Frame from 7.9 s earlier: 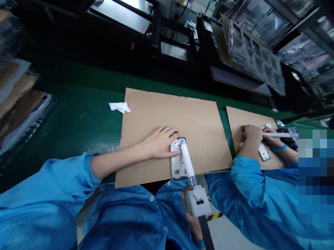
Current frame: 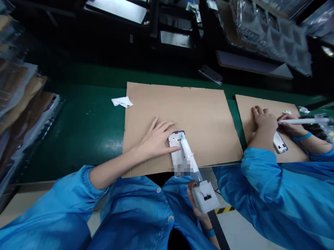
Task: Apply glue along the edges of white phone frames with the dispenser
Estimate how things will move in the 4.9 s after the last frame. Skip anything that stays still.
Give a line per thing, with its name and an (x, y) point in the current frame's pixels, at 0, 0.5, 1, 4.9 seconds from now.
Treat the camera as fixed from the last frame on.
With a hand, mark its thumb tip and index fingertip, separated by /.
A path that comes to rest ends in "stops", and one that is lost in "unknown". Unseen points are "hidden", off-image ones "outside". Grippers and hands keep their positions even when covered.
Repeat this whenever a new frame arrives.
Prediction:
white phone frame: (180, 153) (181, 152) (180, 153) (175, 146)
left hand: (180, 148)/(179, 132) (180, 149)/(179, 132) (180, 149)/(179, 132) (173, 136)/(173, 122)

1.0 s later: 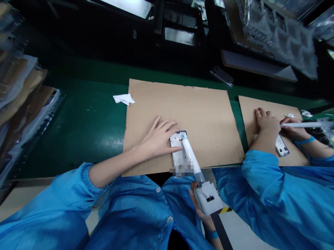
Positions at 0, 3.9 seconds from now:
white phone frame: (181, 153) (176, 145)
left hand: (181, 149)/(180, 132) (174, 135)/(175, 122)

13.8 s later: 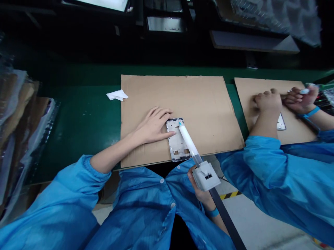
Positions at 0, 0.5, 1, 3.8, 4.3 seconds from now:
glue dispenser gun with white tube: hidden hidden (236, 136) hidden (203, 166)
white phone frame: (178, 140) (177, 140) (175, 140) (186, 50) (186, 50)
left hand: (176, 133)/(173, 121) (175, 133)/(173, 121) (175, 146)/(172, 111) (172, 132)/(174, 121) (178, 135)/(175, 121)

